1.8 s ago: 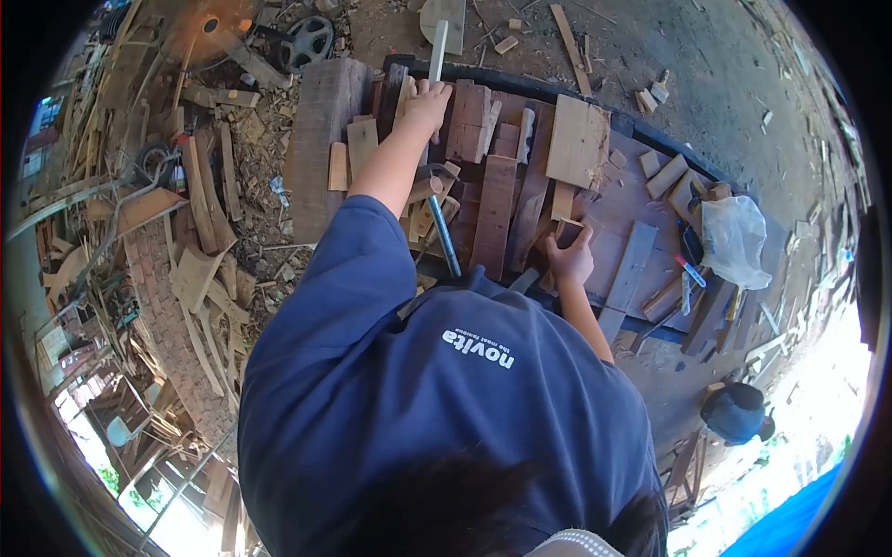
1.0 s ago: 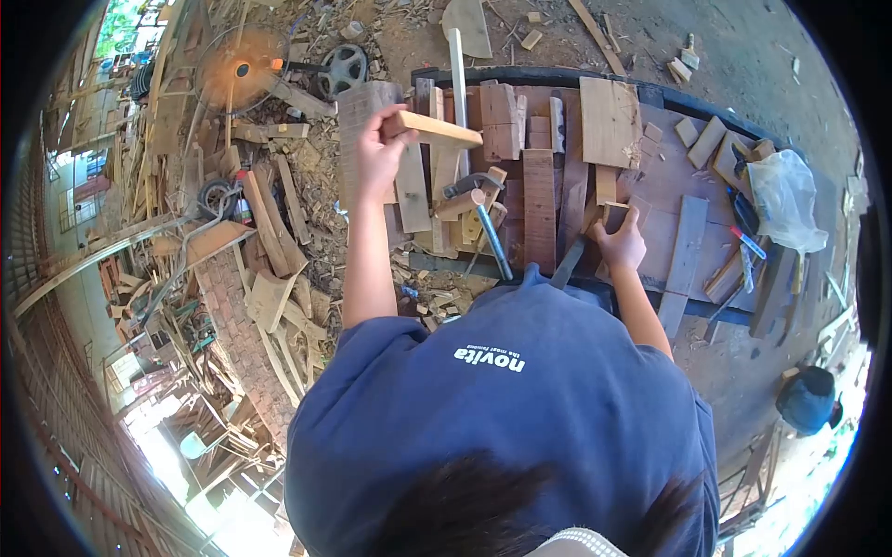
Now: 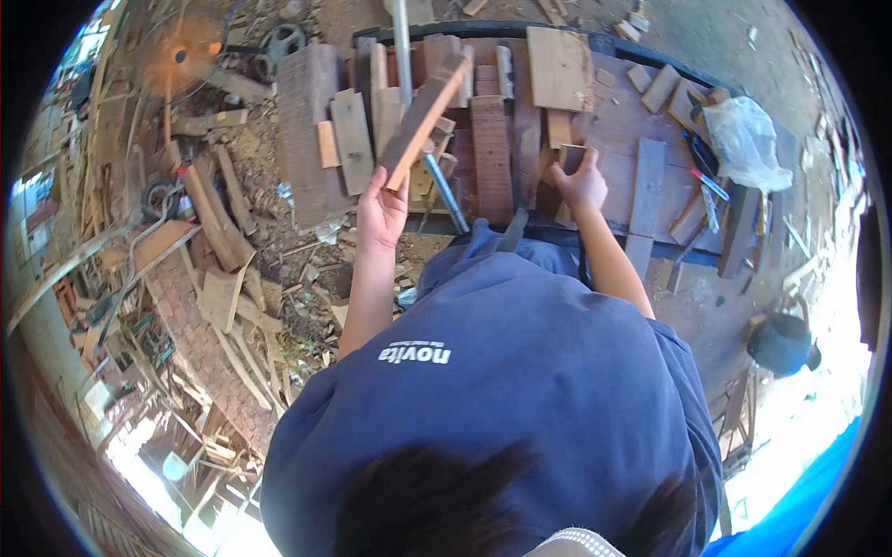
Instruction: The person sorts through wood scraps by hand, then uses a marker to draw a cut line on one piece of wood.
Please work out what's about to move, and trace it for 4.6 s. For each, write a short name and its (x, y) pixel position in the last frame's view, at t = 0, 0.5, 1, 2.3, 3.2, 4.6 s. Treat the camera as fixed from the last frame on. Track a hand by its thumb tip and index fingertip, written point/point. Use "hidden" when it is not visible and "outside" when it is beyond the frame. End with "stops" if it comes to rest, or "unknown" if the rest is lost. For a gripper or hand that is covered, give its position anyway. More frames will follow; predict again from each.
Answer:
long brown wooden strip: (425, 118) (463, 129) (385, 85) (418, 75) stops
flat grey-tan board: (351, 141) (351, 141) (351, 141) (351, 141) (351, 141) (377, 131)
left hand: (378, 172)/(386, 163) (442, 176)/(447, 161) (388, 114)/(369, 109) (312, 119)/(325, 115) (281, 95)/(295, 102) (351, 126)/(340, 128)

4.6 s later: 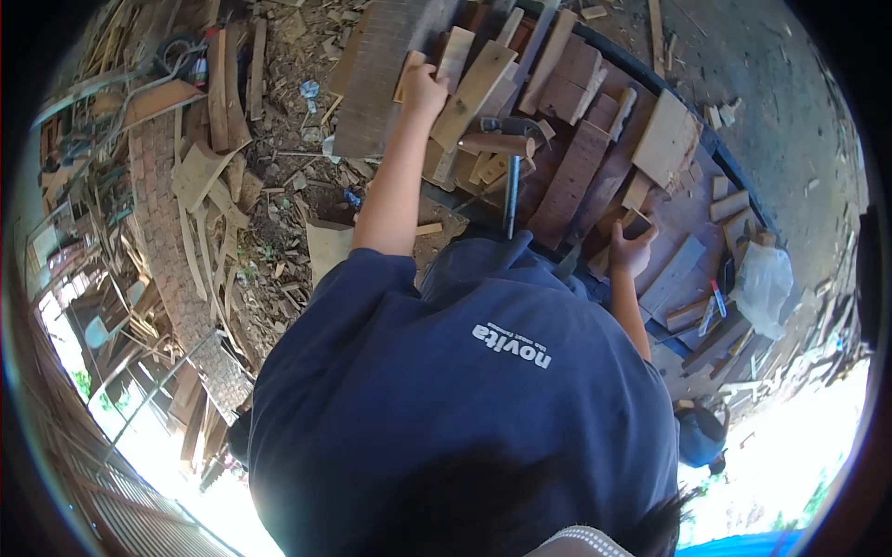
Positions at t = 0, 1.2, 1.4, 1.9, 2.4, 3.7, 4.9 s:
short brown wooden block: (630, 230) (625, 243) (622, 243) (619, 242) (619, 242) (639, 248) (670, 255)
flat grey-tan board: (471, 95) (468, 92) (429, 69) (415, 87) (448, 97) (457, 86) (457, 86)
small orange wood block: (408, 75) (408, 75) (414, 72) (432, 63) (414, 77) (450, 62) (451, 62)
small pale yellow slat: (454, 58) (454, 50) (399, 29) (373, 37) (373, 37) hidden hidden
left hand: (449, 76)/(434, 71) (469, 91)/(448, 89) (423, 66)/(409, 72) (385, 78)/(421, 100) (421, 90)/(420, 107) (478, 116)/(476, 101) (641, 275)/(649, 263)
right hand: (617, 221)/(652, 224) (633, 229)/(647, 242) (631, 228)/(649, 241) (639, 228)/(651, 239) (637, 229)/(650, 237) (621, 253)/(644, 255) (665, 287)/(664, 277)

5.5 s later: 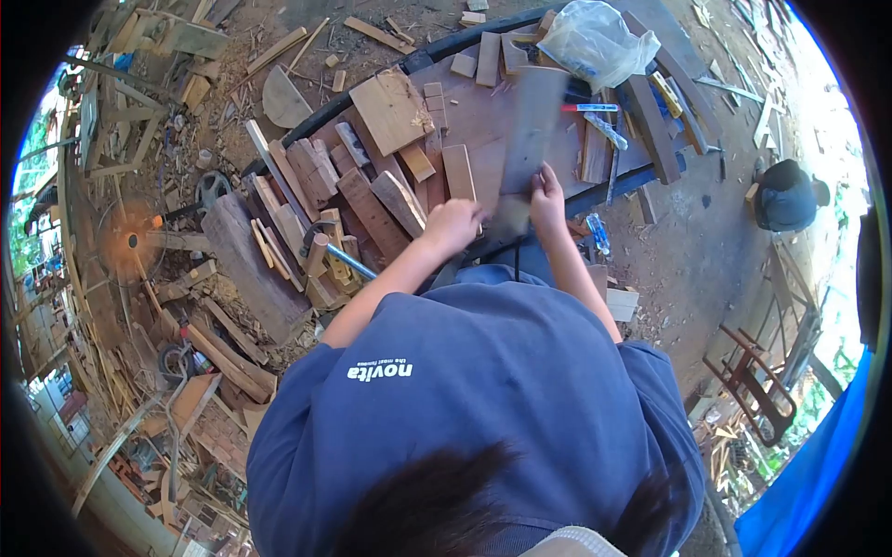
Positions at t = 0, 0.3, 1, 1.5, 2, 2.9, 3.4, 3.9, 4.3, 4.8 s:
grey plank with red line: (527, 146) (496, 176) (492, 176) (491, 175) (483, 180) stops
thin hand saw with wrapped handle: (604, 128) (604, 128) (604, 128) (571, 144) (545, 174) (524, 181) (518, 181) (523, 184) (519, 175) (519, 170)
left hand: (486, 210)/(481, 210) (495, 183)/(490, 172) (494, 153)/(487, 155) (494, 153)/(484, 162) stops
right hand: (535, 172)/(531, 160) (495, 157)/(494, 151) (628, 154)/(636, 151) (587, 170)/(586, 166) (554, 220)/(557, 221) (536, 219)/(540, 220) (528, 219)/(532, 221) (532, 225)/(536, 225) (528, 214)/(533, 214) (523, 205)/(527, 204)

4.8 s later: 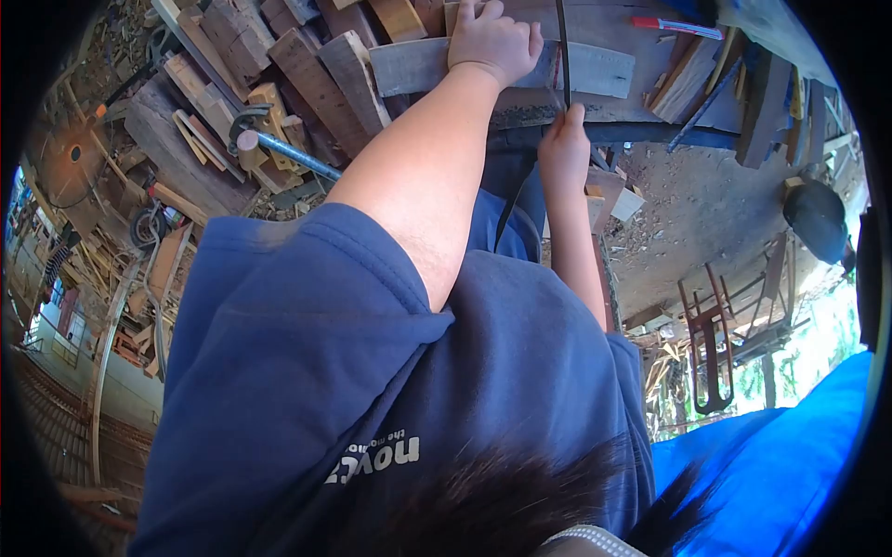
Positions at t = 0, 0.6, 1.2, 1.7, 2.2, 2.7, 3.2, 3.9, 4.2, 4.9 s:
thin hand saw with wrapped handle: (566, 58) (565, 70) (563, 84) (569, 70) (567, 66) (570, 64) (567, 58) (568, 90) (569, 94) (567, 54)
right hand: (556, 117)/(564, 117) (551, 123)/(557, 126) (551, 134)/(557, 135) (549, 124)/(557, 127) (559, 104)/(566, 110) (566, 109)/(574, 112) (564, 104)/(569, 106) (563, 143)/(568, 139) (564, 141)/(569, 142) (561, 98)/(568, 98)

